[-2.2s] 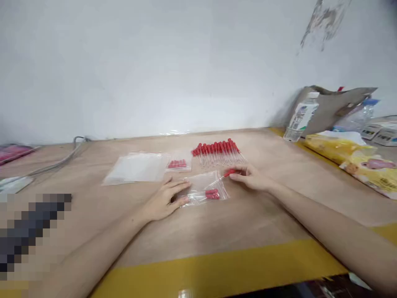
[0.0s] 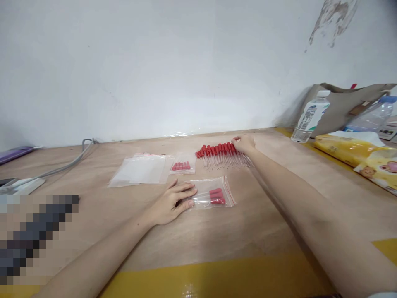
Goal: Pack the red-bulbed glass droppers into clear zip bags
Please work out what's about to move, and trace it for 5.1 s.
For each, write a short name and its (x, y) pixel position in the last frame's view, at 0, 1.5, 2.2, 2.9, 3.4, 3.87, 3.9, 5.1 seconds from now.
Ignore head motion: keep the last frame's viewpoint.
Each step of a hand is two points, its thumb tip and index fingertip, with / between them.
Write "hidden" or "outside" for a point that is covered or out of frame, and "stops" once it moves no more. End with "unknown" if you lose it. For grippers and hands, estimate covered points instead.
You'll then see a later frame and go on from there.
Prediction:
red-bulbed glass dropper: (242, 150) (221, 189) (207, 189) (205, 190) (205, 190) (205, 190) (205, 190) hidden
red-bulbed glass dropper: hidden hidden hidden (242, 153) (243, 153) (239, 167) (239, 167) (220, 183)
left hand: (192, 203)/(199, 191) (193, 203)/(198, 188) (193, 203)/(199, 187) (193, 203)/(189, 196) (193, 203)/(197, 191) (193, 204)/(198, 190) stops
right hand: (233, 140)/(232, 142) (229, 187)/(228, 185) (223, 185)/(221, 185) (237, 152)/(238, 153) (235, 148)/(237, 153) (233, 165)/(242, 151) (233, 166)/(242, 152) (225, 186)/(219, 182)

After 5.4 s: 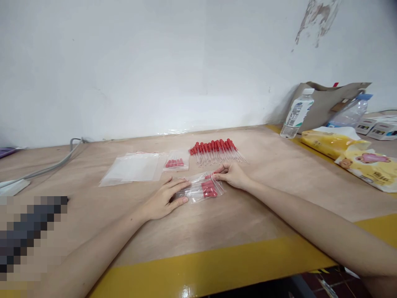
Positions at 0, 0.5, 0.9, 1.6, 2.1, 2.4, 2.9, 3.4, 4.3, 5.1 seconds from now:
clear zip bag: (202, 187) (203, 188) (204, 185) (177, 158) stops
clear zip bag: hidden hidden hidden (147, 167) (142, 154) (196, 183) (200, 187) (203, 188) stops
red-bulbed glass dropper: hidden hidden hidden hidden hidden hidden (228, 151) (233, 163) (218, 189) (208, 191)
left hand: (187, 199)/(193, 184) (186, 199)/(192, 185) (186, 199)/(192, 183) (153, 175)/(147, 168) (142, 165)/(144, 158) (184, 202)/(192, 185) (184, 205)/(195, 194) (185, 204)/(195, 194) (184, 205)/(193, 188) (185, 207)/(194, 194)
right hand: (212, 177)/(216, 175) (220, 166)/(217, 168) (211, 177)/(214, 180) (181, 154)/(185, 154) (221, 153)/(219, 154) (222, 151)/(222, 152) (219, 147)/(221, 147) (229, 160)/(237, 147) (225, 193)/(228, 186) (219, 180)/(221, 190)

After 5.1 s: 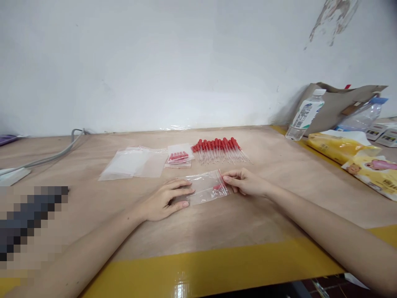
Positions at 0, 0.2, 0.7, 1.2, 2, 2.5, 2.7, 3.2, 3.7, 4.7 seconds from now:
red-bulbed glass dropper: hidden hidden hidden (234, 147) (234, 168) (222, 184) (218, 185) (207, 190) (203, 190) (203, 190)
right hand: (222, 179)/(223, 189) (219, 188)/(223, 187) (225, 174)/(226, 172) (225, 147)/(229, 140) (231, 165)/(238, 156) (231, 187)/(232, 182) (225, 186)/(224, 186) (220, 188)/(220, 184) (222, 184)/(218, 184) (233, 146)/(235, 147)

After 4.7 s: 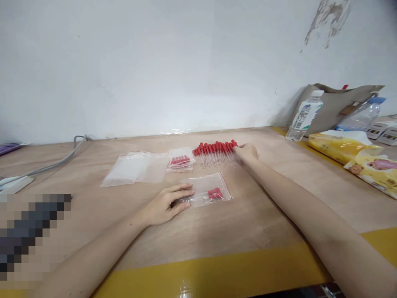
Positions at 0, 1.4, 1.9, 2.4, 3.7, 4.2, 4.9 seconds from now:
red-bulbed glass dropper: (241, 152) (213, 188) (205, 192) (205, 192) (205, 192) (205, 192) hidden
red-bulbed glass dropper: hidden hidden hidden (244, 153) (233, 170) (224, 178) (209, 187)
right hand: (234, 148)/(236, 149) (228, 185)/(223, 184) (227, 183)/(223, 183) (239, 149)/(241, 150) (231, 167)/(238, 161) (231, 170)/(232, 170) (220, 186)/(218, 184)

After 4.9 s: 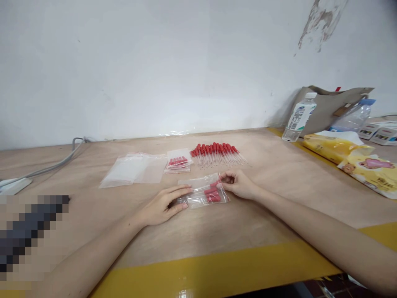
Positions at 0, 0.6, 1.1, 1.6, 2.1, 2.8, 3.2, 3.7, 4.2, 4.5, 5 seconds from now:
clear zip bag: (205, 190) (205, 190) (205, 190) (205, 191) (206, 190) (205, 190) (204, 191) (204, 190) (205, 190) (213, 175) (179, 160)
red-bulbed glass dropper: hidden hidden (239, 154) (235, 160) (229, 168) (216, 180) (207, 184) (203, 184) hidden hidden hidden
left hand: (186, 204)/(195, 190) (185, 204)/(195, 193) (185, 205)/(194, 194) (186, 205)/(195, 194) (186, 204)/(194, 194) (186, 205)/(194, 191) (186, 205)/(195, 190) (186, 205)/(195, 190) (187, 206)/(196, 191) (172, 184)/(175, 174) (155, 177)/(155, 177)
right hand: (217, 186)/(216, 184) (232, 164)/(231, 164) (237, 154)/(240, 157) unknown

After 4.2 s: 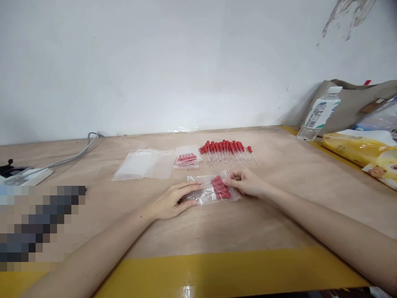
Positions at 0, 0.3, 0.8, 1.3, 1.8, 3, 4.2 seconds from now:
clear zip bag: (214, 187) (223, 173) (188, 156) stops
clear zip bag: hidden hidden (161, 163) (159, 149) (215, 193) (210, 185) (214, 186)
red-bulbed glass dropper: (252, 155) (252, 155) (252, 155) (252, 155) (257, 151) (224, 185) (218, 190)
left hand: (196, 202)/(205, 188) (181, 180)/(184, 170) (164, 172)/(163, 173) (154, 160)/(158, 156) (192, 205)/(203, 193) (194, 199)/(200, 183) (197, 199)/(202, 190)
right hand: (223, 179)/(224, 181) (230, 160)/(229, 162) (193, 149)/(195, 148) (251, 150)/(253, 150) (251, 149)/(257, 147) (232, 190)/(234, 185) (230, 189)/(226, 188)

